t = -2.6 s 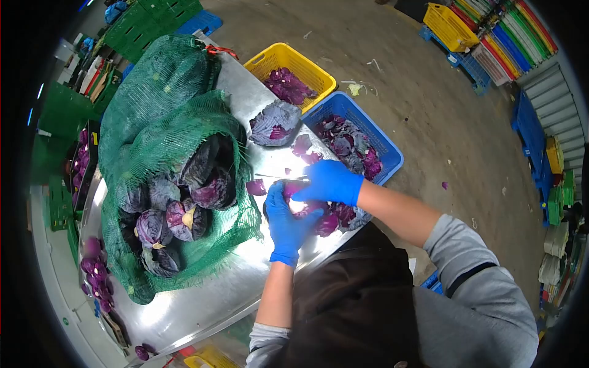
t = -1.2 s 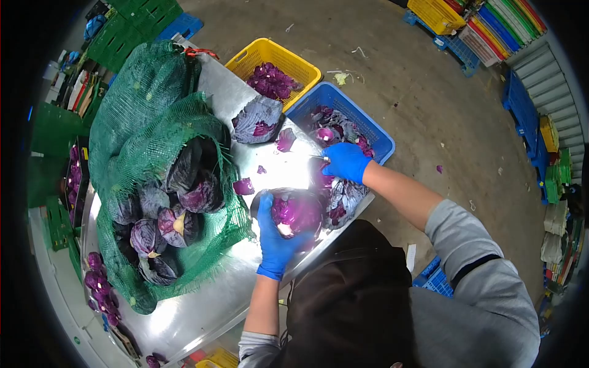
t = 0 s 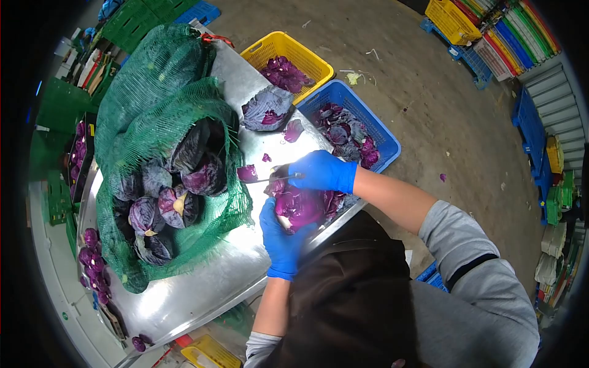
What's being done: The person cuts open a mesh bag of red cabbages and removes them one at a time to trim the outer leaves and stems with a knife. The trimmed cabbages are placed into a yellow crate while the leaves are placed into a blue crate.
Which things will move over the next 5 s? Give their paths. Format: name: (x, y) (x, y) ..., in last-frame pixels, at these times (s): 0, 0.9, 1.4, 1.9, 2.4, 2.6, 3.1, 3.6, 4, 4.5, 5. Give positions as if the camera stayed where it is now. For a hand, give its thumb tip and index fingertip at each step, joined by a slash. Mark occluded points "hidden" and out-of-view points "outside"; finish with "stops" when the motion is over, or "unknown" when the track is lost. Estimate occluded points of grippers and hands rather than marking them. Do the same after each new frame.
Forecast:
knife: (276, 178) (281, 186) (282, 169) (283, 153) (283, 173) (287, 166) (287, 192) hidden hidden hidden (306, 164)
red cabbage: (298, 206) (288, 205) (292, 201) (304, 192) (306, 208) (299, 227) (268, 229) (283, 195) (283, 191) (290, 196) (292, 195)
left hand: (311, 225)/(270, 200) (295, 222)/(265, 195) (298, 220)/(270, 187) (319, 200)/(285, 174) (319, 227)/(294, 192) (311, 246)/(290, 216) (267, 232)/(246, 221) (305, 209)/(258, 174) (299, 203)/(258, 183) (309, 212)/(268, 184) (306, 212)/(267, 182)
right hand: (292, 191)/(287, 180) (303, 198)/(294, 182) (296, 185)/(295, 157) (289, 176)/(306, 174) (308, 180)/(311, 177) (308, 175)/(311, 171) (290, 208)/(293, 190) (289, 171)/(287, 145) (296, 190)/(293, 170) (302, 192)/(302, 164) (308, 194)/(310, 169)

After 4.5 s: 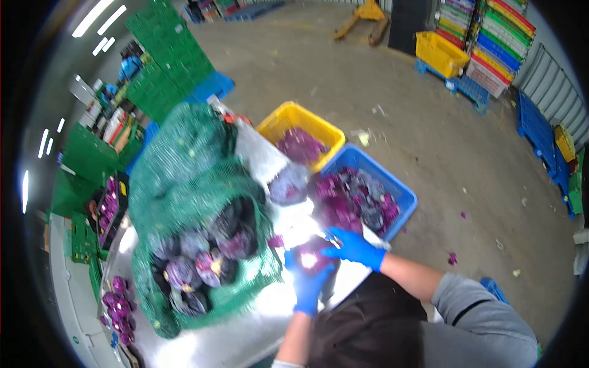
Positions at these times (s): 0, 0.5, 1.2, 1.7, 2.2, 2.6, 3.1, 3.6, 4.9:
knife: hidden (325, 229) (326, 230) (326, 226) (326, 222) (316, 225) (302, 230) hidden (305, 199)
red cabbage: (314, 257) (316, 255) (317, 263) (314, 275) (305, 280) (300, 246) (303, 240) (303, 238) (308, 255)
left hand: (331, 268)/(295, 248) (329, 269)/(293, 246) (328, 276)/(298, 258) (328, 285)/(295, 263) (295, 281)/(283, 271) (307, 274)/(280, 262) (322, 249)/(281, 228) (322, 246)/(284, 231) (323, 268)/(286, 247)
right hand: (324, 252)/(322, 229) (328, 253)/(329, 233) (325, 240)/(326, 237) (319, 250)/(316, 223) (330, 234)/(338, 231) (312, 257)/(309, 223) (318, 239)/(316, 212) (317, 229)/(309, 219) (307, 207)/(312, 207)

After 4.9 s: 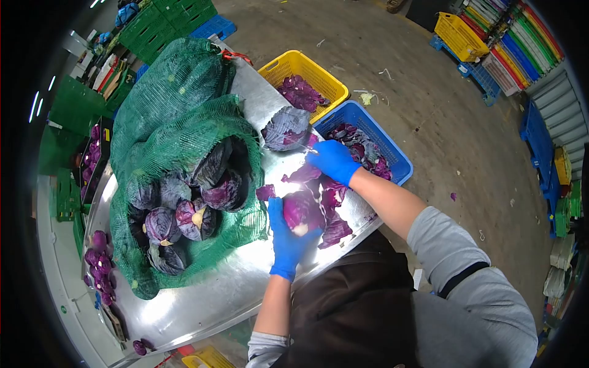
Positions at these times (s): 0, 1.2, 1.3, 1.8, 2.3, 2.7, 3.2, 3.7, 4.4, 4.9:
knife: (306, 148) (314, 179) (312, 178) hidden hidden hidden (320, 208) (318, 203) (316, 197) (323, 195)
red cabbage: (302, 213) (291, 211) (290, 210) (298, 207) (303, 224) (303, 224) (303, 223) (305, 221) (301, 222) (291, 224)
left hand: (318, 228)/(279, 201) (304, 211)/(281, 201) (303, 211)/(281, 200) (311, 214)/(282, 201) (324, 232)/(286, 214) (324, 234)/(288, 210) (323, 232)/(285, 211) (324, 231)/(284, 211) (320, 229)/(283, 211) (309, 229)/(273, 214)
right hand: (308, 158)/(313, 158) (314, 200)/(314, 189) (314, 200)/(317, 189) (314, 190)/(315, 185) (318, 216)/(316, 204) (321, 223)/(315, 213) (324, 217)/(326, 213) (329, 208)/(331, 209) (327, 213)/(331, 211) (329, 203)/(334, 203)

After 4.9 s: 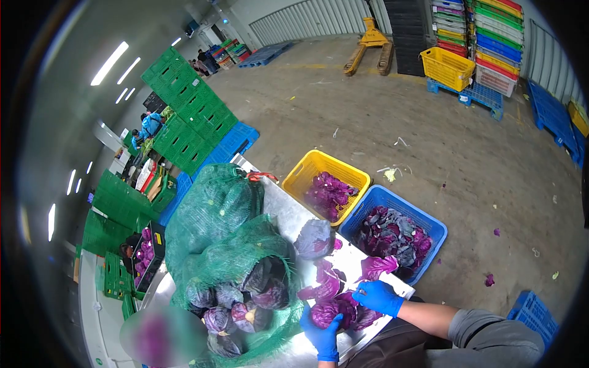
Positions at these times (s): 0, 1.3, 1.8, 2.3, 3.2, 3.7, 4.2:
knife: (350, 288) hidden (317, 297) (360, 297) (341, 285) (339, 288) (338, 289)
red cabbage: (325, 315) (320, 327) (333, 331) (292, 350) outside hidden hidden
bunch of purple cabbage leaves: (352, 287) (352, 287) (352, 287) (348, 277) (340, 263) (345, 255) (345, 255)
left hand: (340, 317)/(309, 309) (338, 324)/(323, 312) (296, 335)/(317, 320) (306, 347)/(295, 336) outside (232, 325)/(211, 309) (229, 333)/(204, 315)
right hand: (355, 294)/(361, 292) (329, 304)/(324, 281) (318, 312)/(324, 309) (349, 295)/(346, 295) (342, 295)/(343, 300) (342, 303)/(344, 306) (343, 302)/(345, 306)

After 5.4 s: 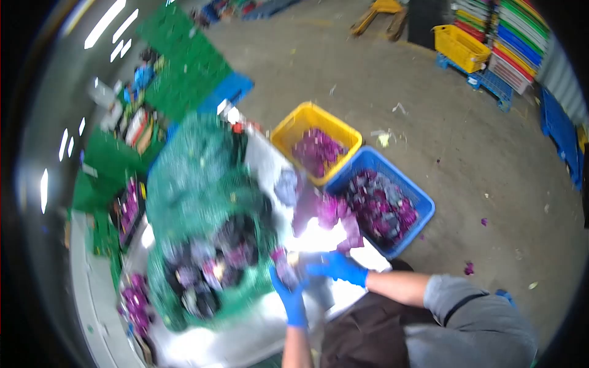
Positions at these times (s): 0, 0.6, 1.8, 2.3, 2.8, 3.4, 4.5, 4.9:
knife: hidden (325, 259) (326, 253) (314, 249) (298, 243) (305, 236) (299, 227) (299, 250)
red cabbage: (291, 270) (300, 271) (310, 271) (302, 270) (308, 262) (313, 266) (317, 278) (310, 271)
left hand: (309, 282)/(273, 268) (314, 280)/(283, 265) (327, 282)/(290, 264) (318, 277)/(285, 264) (325, 267)/(290, 252) (328, 273)/(294, 260) (326, 295)/(291, 271) (323, 287)/(284, 271)
right hand: (310, 269)/(303, 257) (330, 270)/(330, 262) (337, 266)/(331, 258) (341, 238)/(335, 226) (317, 262)/(314, 239) (319, 248)/(317, 231) (317, 239)/(316, 232) (316, 269)/(309, 248)

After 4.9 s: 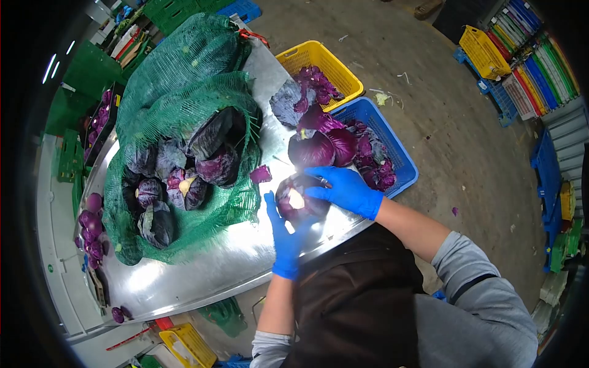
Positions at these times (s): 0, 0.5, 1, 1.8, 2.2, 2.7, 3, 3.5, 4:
knife: (294, 168) (292, 177) (285, 169) hidden hidden (281, 202) hidden hidden hidden
red cabbage: (301, 199) (303, 185) (304, 194) (308, 205) (310, 204) (289, 206) (288, 207) (293, 205) (304, 186)
bunch of purple cabbage leaves: (324, 133) (324, 133) (324, 133) (337, 130) (363, 144) hidden hidden hidden hidden
left hand: (313, 220)/(270, 192) (330, 193)/(291, 173) (326, 211)/(277, 182) (325, 229)/(278, 193) (324, 218)/(284, 179) (283, 205)/(267, 193) (283, 204)/(267, 194) (274, 210)/(278, 207) (326, 201)/(282, 175)
right hand: (311, 195)/(306, 169) (316, 189)/(316, 169) (300, 194)/(295, 164) (311, 180)/(303, 155) (310, 195)/(307, 181) (303, 214)/(295, 189) (304, 209)/(304, 195) (319, 190)/(322, 166) (324, 190)/(327, 155)

